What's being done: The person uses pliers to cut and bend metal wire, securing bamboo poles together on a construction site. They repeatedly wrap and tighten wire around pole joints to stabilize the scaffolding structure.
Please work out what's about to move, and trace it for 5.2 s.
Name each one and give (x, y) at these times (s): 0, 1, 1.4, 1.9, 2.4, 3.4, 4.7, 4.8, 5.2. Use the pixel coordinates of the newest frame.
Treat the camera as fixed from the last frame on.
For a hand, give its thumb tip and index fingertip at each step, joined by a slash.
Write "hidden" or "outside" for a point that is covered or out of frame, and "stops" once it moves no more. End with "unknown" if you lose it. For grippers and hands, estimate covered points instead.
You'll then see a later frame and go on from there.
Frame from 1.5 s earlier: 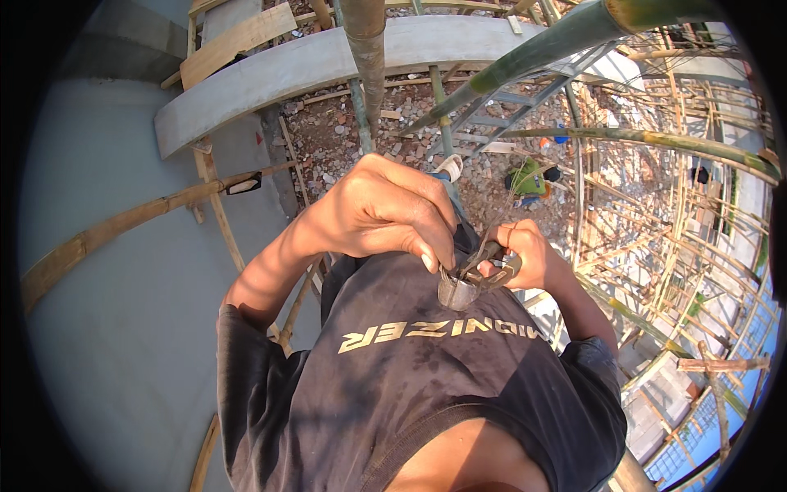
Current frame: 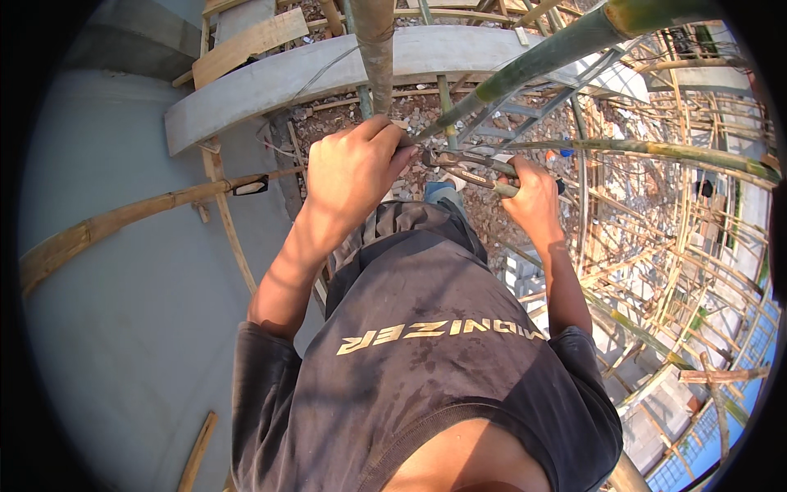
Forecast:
metal pincer pliers: (461, 165) (441, 189) (447, 151) (455, 150) (460, 156) (411, 170) (380, 182) (388, 195) (384, 152)
thin dark tie wire: (369, 111) (408, 177) (392, 136) (400, 138) (411, 140) (350, 170) (229, 244) (230, 216) (318, 160)
left hand: (408, 151)/(395, 147) (403, 180)/(408, 178) (388, 146)/(381, 141) (395, 141)/(391, 135) (408, 145)/(408, 137) (347, 174)/(341, 171) (304, 214)/(300, 212) (318, 223)/(314, 221) (311, 164)/(309, 165)
right hand: (503, 178)/(510, 170) (454, 213)/(457, 200) (489, 164)/(496, 154) (492, 160)/(500, 152) (483, 175)/(490, 168) (450, 183)/(451, 168) (425, 174)/(426, 162) (432, 173)/(430, 160) (422, 155)/(426, 146)

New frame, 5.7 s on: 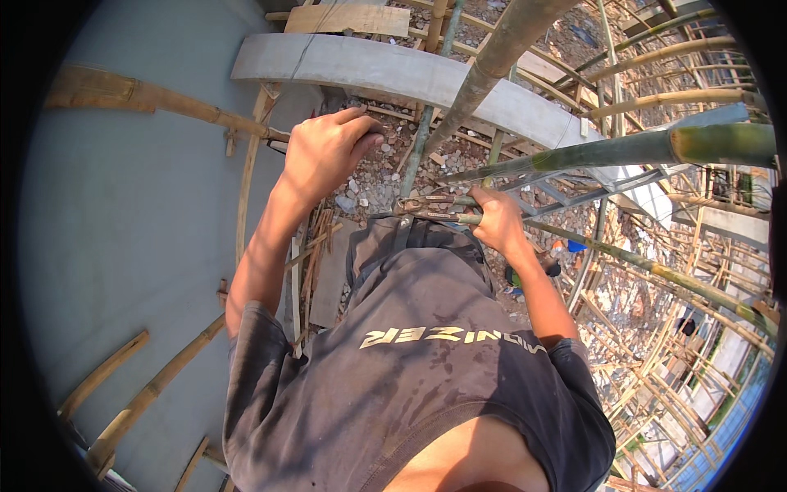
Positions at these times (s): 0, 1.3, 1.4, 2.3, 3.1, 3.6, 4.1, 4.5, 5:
metal pincer pliers: (433, 208) (481, 207) (484, 205) (501, 176) (531, 189) (518, 197) (641, 243) (643, 219) (539, 194)
thin dark tie wire: (307, 113) (402, 124) (394, 134) (489, 155) (519, 154) (504, 151) (544, 111) (545, 112) (522, 104)
left hand: (378, 139)/(372, 131) (416, 154)/(407, 152) (406, 158)/(398, 157) (493, 157)/(487, 170) (517, 175)/(515, 169) (526, 132)/(521, 132) (549, 139)/(542, 141) (551, 144)/(543, 143) (534, 111)/(529, 112)
right hand: (471, 215)/(474, 205) (484, 260)/(452, 222) (482, 249)/(459, 225) (472, 189)/(480, 164) (512, 199)/(503, 175) (505, 219)/(503, 196) (627, 225)/(616, 208) (602, 218)/(601, 194) (538, 220)/(536, 209)

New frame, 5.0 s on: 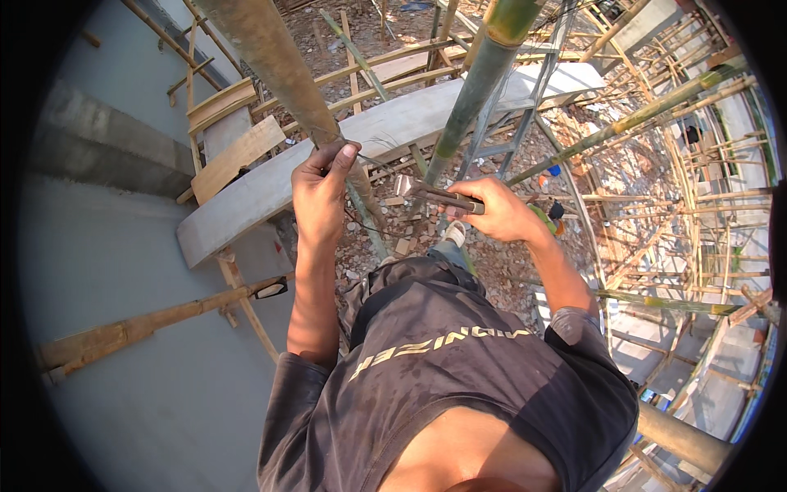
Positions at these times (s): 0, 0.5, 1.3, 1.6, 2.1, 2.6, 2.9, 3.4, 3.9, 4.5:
metal pincer pliers: (433, 194) (446, 217) (475, 175) (468, 189) (547, 168) (637, 167) hidden hidden (652, 139) (548, 103)
thin dark tie wire: (349, 153) (330, 149) (300, 154) (302, 156) (364, 180) (386, 179) (321, 194) (335, 185) (446, 135) (487, 128)
loose dark wire strand: hidden hidden hidden hidden (439, 179) (564, 153) (754, 142) hidden outside outside
left hand: (359, 150)/(363, 151) (323, 144)/(333, 144) (317, 160)/(321, 156) (304, 160)/(314, 156) (349, 180)/(359, 175) (384, 180)/(395, 173) (316, 192)/(326, 187) (332, 182)/(340, 180) (452, 138)/(446, 136) (499, 137)/(492, 135)
right hand: (447, 215)/(443, 206) (463, 251)/(454, 232) (469, 220)/(459, 224) (457, 224)/(447, 226) (496, 189)/(479, 191) (598, 175)/(587, 170) (763, 198)/(755, 186) unknown

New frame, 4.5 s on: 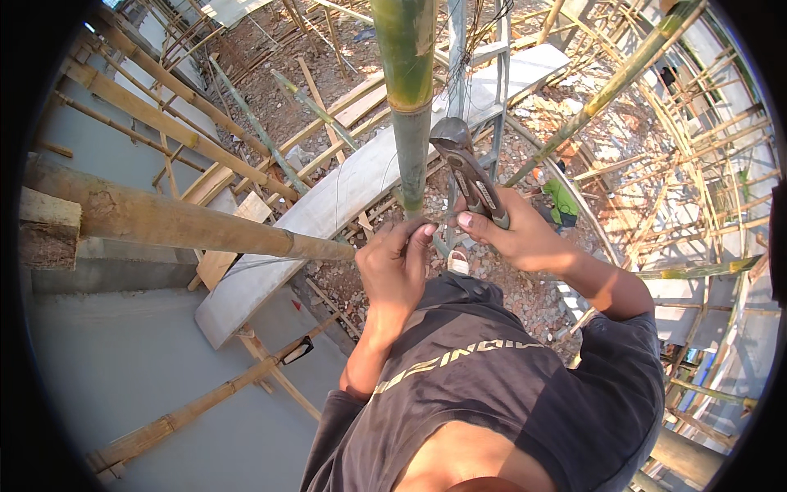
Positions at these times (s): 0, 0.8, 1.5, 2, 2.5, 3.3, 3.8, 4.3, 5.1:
metal pincer pliers: (467, 172) (475, 183) outside outside outside outside (690, 126) (345, 317) (281, 66)
thin dark tie wire: (412, 219) (377, 220) (284, 290) (317, 337) (320, 328) (303, 296) (234, 344) (194, 344) (162, 237)
loose dark wire strand: (445, 224) (457, 245) outside outside outside outside hidden hidden hidden
left hand: (425, 226)/(420, 223) (377, 222)/(379, 216) (281, 284)/(296, 283) (291, 306)/(305, 302) (298, 299)/(312, 297) (300, 292)/(312, 288) (220, 356)/(257, 332) (191, 357)/(209, 344) (129, 374)/(126, 283)
right hand: (455, 218)/(456, 216) (458, 217)/(458, 216) (627, 0)/outside outside outside outside (676, 99)/(651, 69) (345, 334)/(319, 322) (291, 145)/(290, 123)

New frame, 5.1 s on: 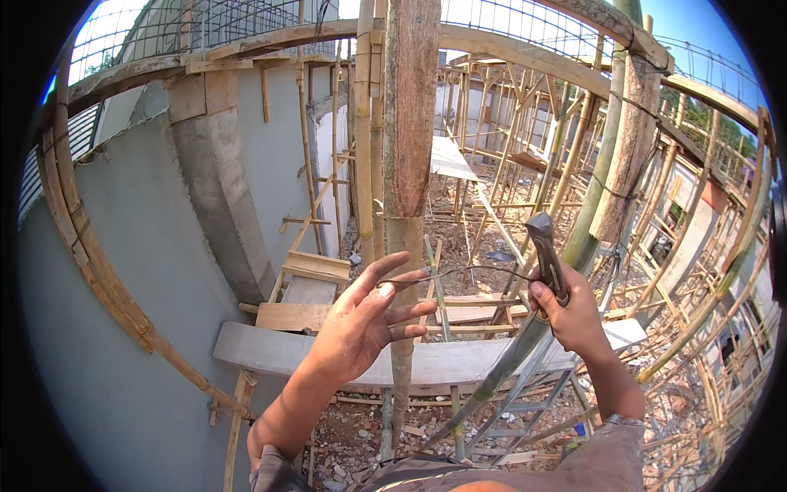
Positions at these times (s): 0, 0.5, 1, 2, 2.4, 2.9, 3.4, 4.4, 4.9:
metal pincer pliers: (547, 258) (599, 117) (483, 71) (519, 67) (541, 41) (541, 40) (446, 20) (437, 58) (466, 61)
thin dark tie wire: (467, 268) (456, 174) (450, 155) (374, 45) (464, 27) (448, 23) (426, 24) (429, 25) (447, 28)
left hand: (387, 281)/(403, 257) (341, 132)/(350, 142) (399, 81)/(401, 84) (356, 32)/(373, 40) (404, 18)/(414, 16) (450, 27)/(471, 23) (484, 26)/(502, 22) (468, 22)/(486, 23) (469, 23)/(489, 25)
right hand: (532, 287)/(532, 280) (589, 128)/(585, 126) (461, 65)/(458, 74) (489, 41)/(490, 54) (513, 17)/(510, 32) (476, 4)/(476, 22) (448, 54)/(465, 57) (488, 73)/(492, 67) (506, 79)/(505, 61)

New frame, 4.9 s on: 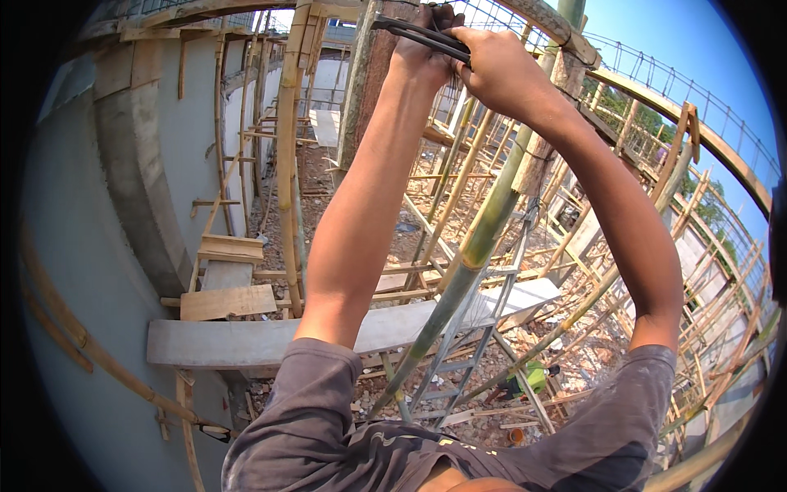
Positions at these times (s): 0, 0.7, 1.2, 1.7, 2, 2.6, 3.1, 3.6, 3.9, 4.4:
metal pincer pliers: (421, 37) (520, 36) (513, 45) (499, 27) (525, 38) (433, 16) (522, 56) (466, 53) (463, 51) (456, 48)
thin dark tie wire: (406, 6) (402, 2) (464, 15) (466, 25) (462, 19) (437, 10) (415, 4) (415, 4) (415, 4) (407, 6)
left hand: (420, 4)/(439, 8) (423, 8)/(414, 6) (417, 6)/outside outside (420, 9)/(442, 7) (434, 19)/(442, 4) (469, 61)/(493, 66) (459, 101)/(479, 117) (460, 97)/(484, 112) (468, 90)/(499, 105)
right hand: (454, 56)/(453, 41) (487, 26)/(501, 44) (477, 42)/(485, 51) (489, 39)/(492, 18) (487, 31)/(486, 29) (434, 41)/(442, 39) (506, 47)/(501, 59) (466, 64)/(461, 65) (470, 58)/(461, 57) (460, 66)/(463, 72)

